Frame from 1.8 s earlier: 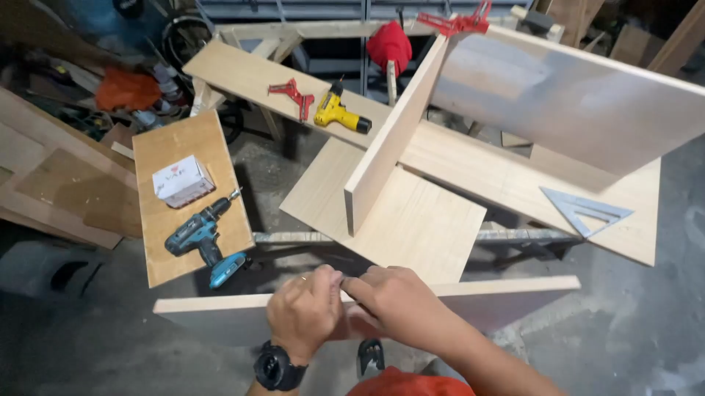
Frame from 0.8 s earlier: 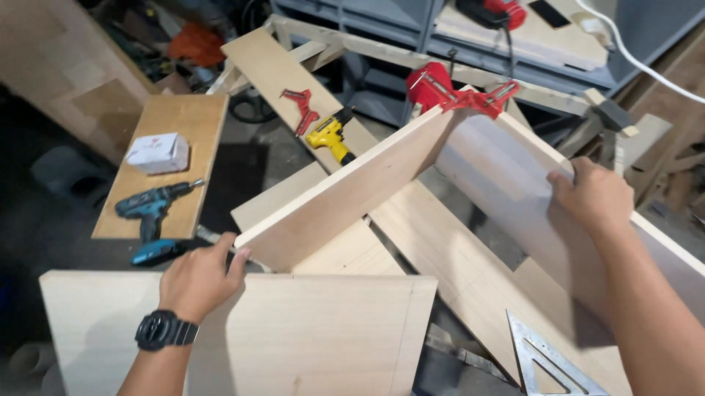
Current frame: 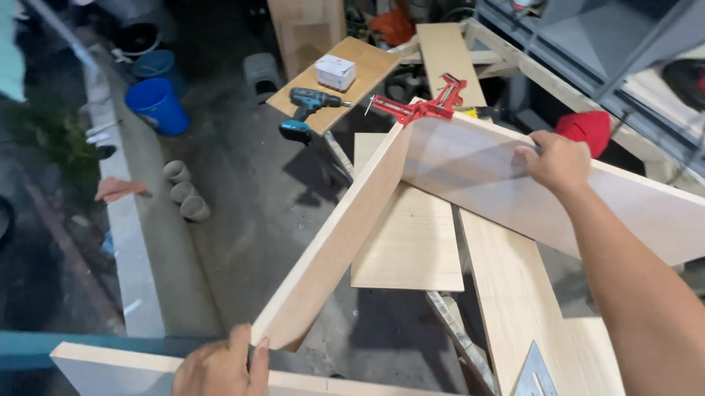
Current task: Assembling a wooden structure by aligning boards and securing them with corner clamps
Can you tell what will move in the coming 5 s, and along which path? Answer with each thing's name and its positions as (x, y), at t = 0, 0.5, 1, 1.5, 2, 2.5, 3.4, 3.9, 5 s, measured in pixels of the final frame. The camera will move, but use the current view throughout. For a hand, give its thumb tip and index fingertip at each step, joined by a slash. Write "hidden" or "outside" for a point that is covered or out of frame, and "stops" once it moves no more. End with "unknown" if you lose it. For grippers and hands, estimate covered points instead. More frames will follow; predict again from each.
long plywood board: (275, 385) outside outside outside outside outside outside outside outside
L-shaped clamped plywood assembly: (452, 165) (420, 172) (434, 186) (447, 195) (438, 191) (429, 188) (465, 203) (475, 198) (490, 221)
metal speed square: (535, 376) (535, 376) outside (535, 395) (498, 269) (504, 267) stops
left hand: (261, 344)/(244, 347) outside outside outside unknown
right hand: (520, 148)/(529, 142) (481, 137)/(488, 119) (523, 358)/(528, 340) outside/(557, 391) (516, 278)/(521, 270) outside/(402, 355) outside outside outside

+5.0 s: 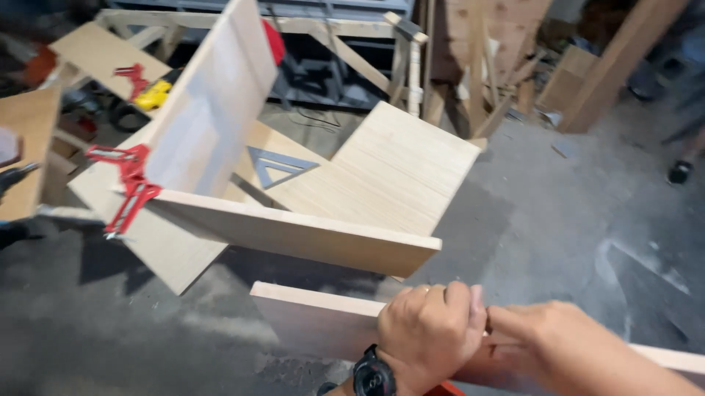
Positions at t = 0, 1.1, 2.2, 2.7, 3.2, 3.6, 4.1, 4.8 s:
long plywood board: (485, 346) (506, 118) (424, 136) (415, 135) (433, 138) (438, 123) (425, 128) (422, 128)
left hand: (479, 290)/(455, 311) (500, 178)/(487, 191) (414, 174)/(402, 187) (429, 181)/(405, 188) (451, 202)/(418, 214) (453, 230)/(425, 233) (432, 265)/(420, 244) (429, 265)/(413, 248)
right hand: (484, 356)/(489, 339) (500, 107)/(501, 103) (435, 208)/(428, 196) (414, 255)/(405, 225) (443, 191)/(431, 182) (425, 159)/(440, 133) (427, 169)/(444, 136) (424, 182)/(432, 138)

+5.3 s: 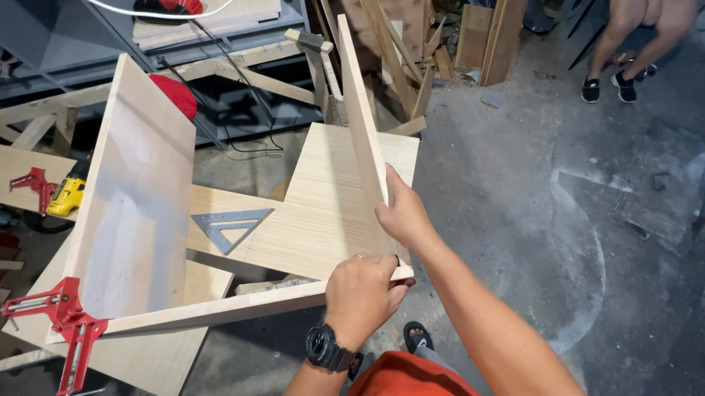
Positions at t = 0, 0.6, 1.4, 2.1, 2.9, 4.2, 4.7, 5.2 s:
long plywood board: (367, 148) (368, 144) (372, 146) (382, 140) (366, 165) (361, 158) stops
L-shaped clamped plywood assembly: (132, 242) (140, 236) (139, 233) (147, 232) (148, 235) (135, 237) (134, 234) (134, 241)
left hand: (411, 284)/(387, 279) (408, 285)/(382, 283) (403, 287)/(383, 282) (420, 275)/(415, 263) stops
right hand: (386, 207)/(385, 163) (383, 208)/(384, 163) (381, 209)/(385, 163) (394, 186)/(388, 166) (389, 299)/(389, 274) (390, 296)/(387, 275) (390, 294)/(388, 276) (391, 301)/(392, 275)

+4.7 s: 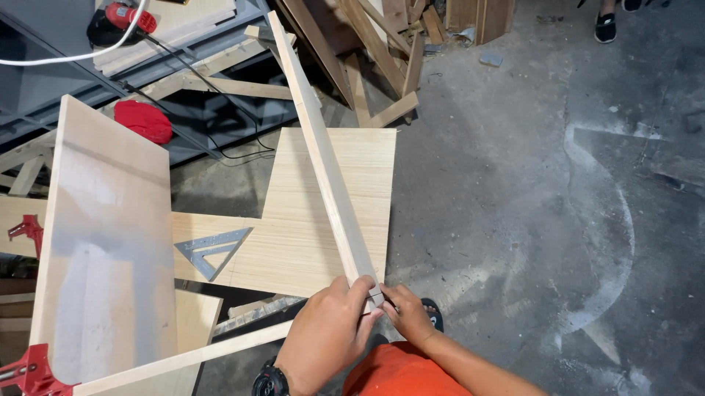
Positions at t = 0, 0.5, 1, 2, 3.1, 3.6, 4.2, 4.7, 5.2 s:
long plywood board: (324, 165) (327, 167) (307, 168) (239, 219) hidden hidden (247, 170) (272, 178) (289, 137)
red corner clamp: (29, 230) (29, 230) (29, 230) (29, 230) (29, 230) (31, 229) outside (196, 358) (305, 255)
left hand: (376, 313)/(370, 289) (379, 320)/(372, 291) (383, 328)/(376, 277) outside (28, 269)/(40, 265) (58, 244)/(55, 244) outside (191, 395)/(206, 371) (259, 317)/(272, 298)
right hand: (383, 302)/(378, 284) (383, 310)/(383, 280) (384, 266)/(369, 245) (322, 308)/(327, 282) unknown

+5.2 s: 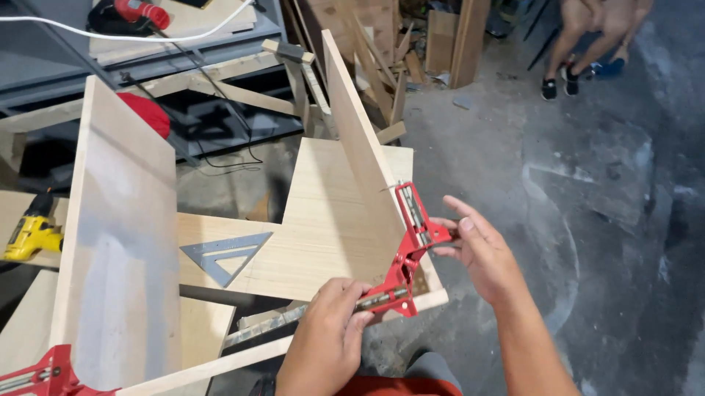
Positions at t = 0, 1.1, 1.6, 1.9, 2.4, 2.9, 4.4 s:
red corner clamp: (411, 253) (414, 248) (413, 246) (441, 259) (423, 276) (434, 269) (437, 288)
left hand: (362, 314)/(375, 295) (348, 291)/(319, 276) (424, 271)/(398, 261) (426, 288)/(415, 269) (406, 321)/(377, 311) (418, 318)/(401, 306) (424, 361)/(420, 338)
right hand: (462, 220)/(446, 199) (463, 255)/(435, 233) (508, 262)/(461, 257) (459, 203)/(422, 198) (444, 246)/(413, 237) (454, 242)/(429, 232) (463, 267)/(424, 252)

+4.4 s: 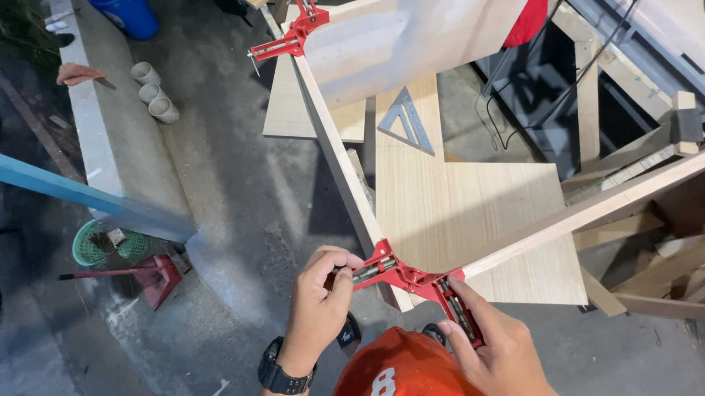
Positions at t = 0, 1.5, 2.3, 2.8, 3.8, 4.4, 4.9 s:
long plywood board: (567, 220) (582, 227) (574, 230) (576, 229) (575, 235) stops
left hand: (342, 273)/(363, 269) (413, 306)/(408, 297) (413, 309)/(404, 295) (411, 309)/(402, 297) (394, 318)/(380, 301) (383, 304)/(384, 295) (387, 303)/(389, 291)
right hand: (444, 326)/(452, 279) (441, 292)/(435, 262) (440, 292)/(436, 268) (438, 294)/(433, 265) (442, 294)/(435, 268) (441, 297)/(435, 269) (453, 295)/(442, 266)

